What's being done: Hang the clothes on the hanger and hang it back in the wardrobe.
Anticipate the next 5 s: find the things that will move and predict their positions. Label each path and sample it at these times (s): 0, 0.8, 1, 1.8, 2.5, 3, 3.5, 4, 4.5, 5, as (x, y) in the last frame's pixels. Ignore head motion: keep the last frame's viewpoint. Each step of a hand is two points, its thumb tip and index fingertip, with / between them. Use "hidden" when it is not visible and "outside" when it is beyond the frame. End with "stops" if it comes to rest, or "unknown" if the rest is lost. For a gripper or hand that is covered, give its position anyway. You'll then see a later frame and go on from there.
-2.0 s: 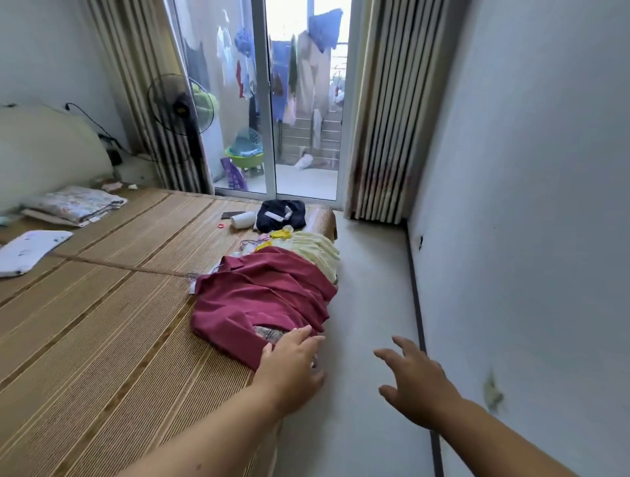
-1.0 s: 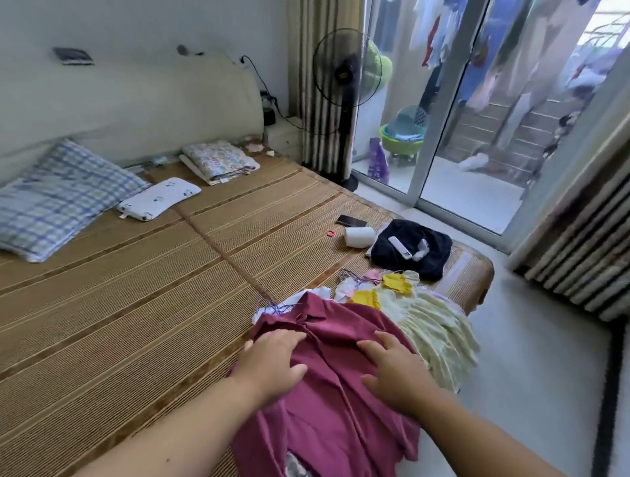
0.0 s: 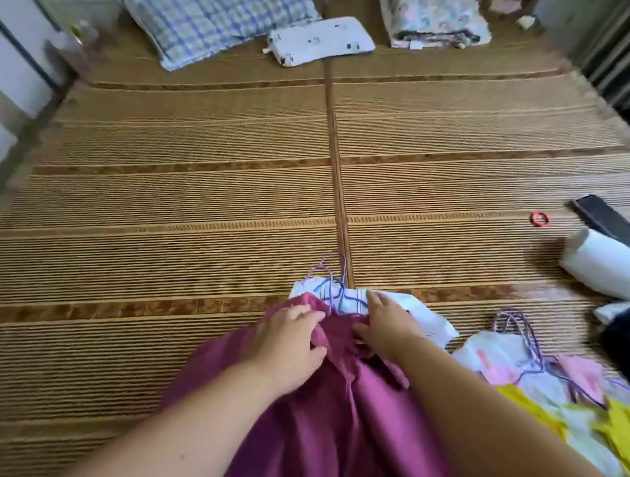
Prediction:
bunch of shirts on hangers, led by a maroon shirt: (330, 423) (327, 425) (322, 448) outside hidden hidden hidden hidden hidden hidden
left hand: (327, 343)/(325, 304) (334, 300)/(336, 303) (316, 305)/(321, 299) unknown
right hand: (356, 326)/(366, 291) (356, 366)/(370, 358) (357, 383)/(370, 373) unknown

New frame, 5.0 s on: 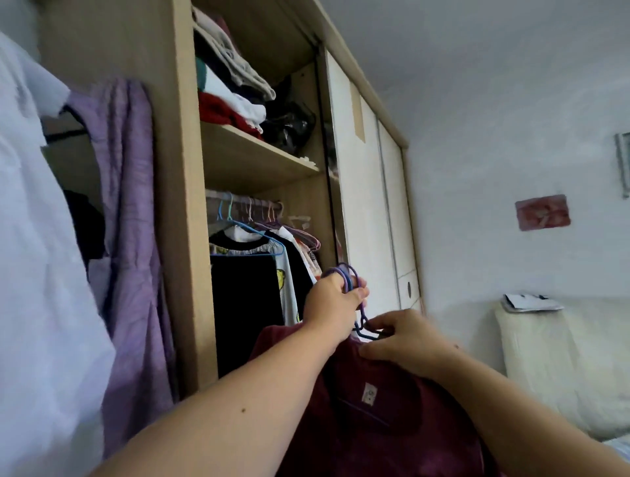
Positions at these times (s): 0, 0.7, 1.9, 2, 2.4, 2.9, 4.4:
bunch of shirts on hangers, led by a maroon shirt: (374, 438) (305, 292) (211, 253) (212, 253) (217, 261) (235, 276) hidden
left hand: (362, 290)/(363, 290) (290, 208)/(291, 207) (203, 191)/(188, 188) (202, 196)/(186, 187) (202, 199)/(184, 184) (250, 207)/(242, 191) unknown
right hand: (358, 349)/(360, 335) (297, 242)/(293, 232) (200, 216)/(201, 215) (202, 220)/(205, 220) (206, 217)/(210, 222) (257, 221)/(255, 200) unknown

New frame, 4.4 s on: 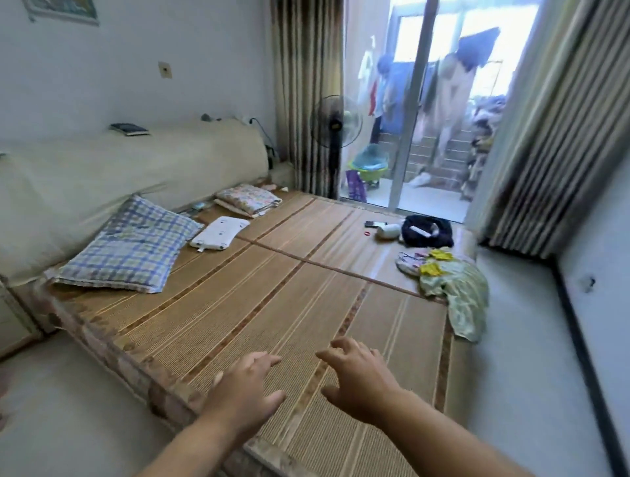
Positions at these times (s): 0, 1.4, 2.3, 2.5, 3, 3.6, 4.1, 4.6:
bunch of small dresses on hangers, led by a pale dress with yellow ruffles: (453, 283) (453, 283) (453, 283) (453, 283) (444, 280) (448, 267) (467, 206) (541, 174)
left hand: (288, 385)/(285, 350) (572, 267)/(562, 258) (472, 233)/(461, 231) (456, 235)/(446, 235) (435, 258)/(426, 260) (439, 244)/(428, 244) (454, 175)/(452, 181) (536, 129)/(539, 120)
right hand: (319, 384)/(313, 345) (602, 277)/(593, 264) (484, 228)/(473, 224) (463, 230)/(452, 227) (428, 254)/(417, 251) (434, 244)/(436, 242) (458, 187)/(455, 189) (529, 143)/(525, 150)

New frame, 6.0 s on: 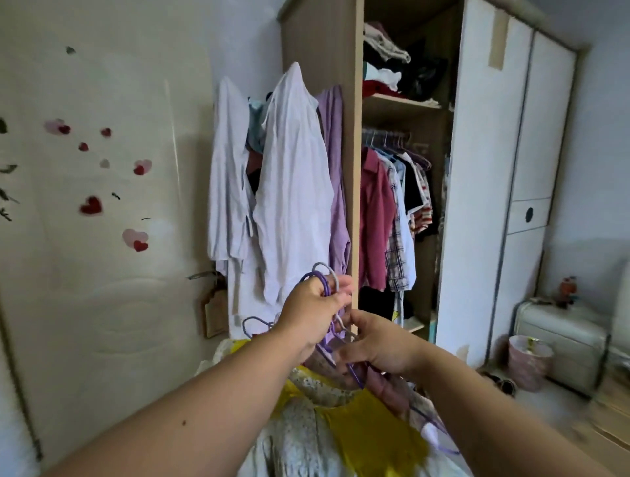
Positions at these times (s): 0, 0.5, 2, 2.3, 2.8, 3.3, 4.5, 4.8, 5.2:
bunch of small dresses on hangers, led by a pale dress with yellow ruffles: (330, 438) (321, 327) (415, 216) (406, 212) (382, 195) (363, 171) (335, 173) (341, 174) (355, 183)
left hand: (342, 295)/(354, 281) (344, 243)/(348, 243) (413, 173)/(418, 173) (404, 170)/(408, 169) (381, 152)/(386, 152) (361, 130)/(359, 130) (332, 145)/(329, 146) (344, 138)/(337, 133) (407, 148)/(408, 129)
right hand: (333, 365)/(336, 339) (334, 283)/(340, 272) (416, 196)/(413, 192) (405, 191)/(403, 187) (384, 168)/(386, 168) (361, 138)/(363, 138) (347, 142)/(343, 145) (358, 137)/(354, 123) (406, 142)/(410, 125)

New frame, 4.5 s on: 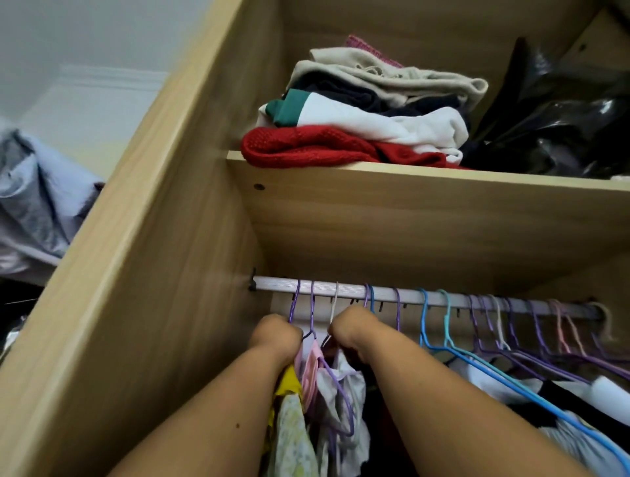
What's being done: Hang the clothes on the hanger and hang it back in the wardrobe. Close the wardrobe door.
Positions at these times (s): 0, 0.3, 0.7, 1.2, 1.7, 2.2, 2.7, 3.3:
bunch of small dresses on hangers, led by a pale dress with yellow ruffles: (310, 423) (307, 438) outside outside outside outside outside hidden
left hand: (292, 330)/(293, 333) (313, 308)/(302, 294) (594, 352)/(559, 255) outside outside outside outside/(528, 376) outside/(191, 316)
right hand: (341, 320)/(336, 329) (355, 303)/(344, 264) (576, 318)/(559, 235) outside outside outside outside/(561, 300) outside/(358, 391)

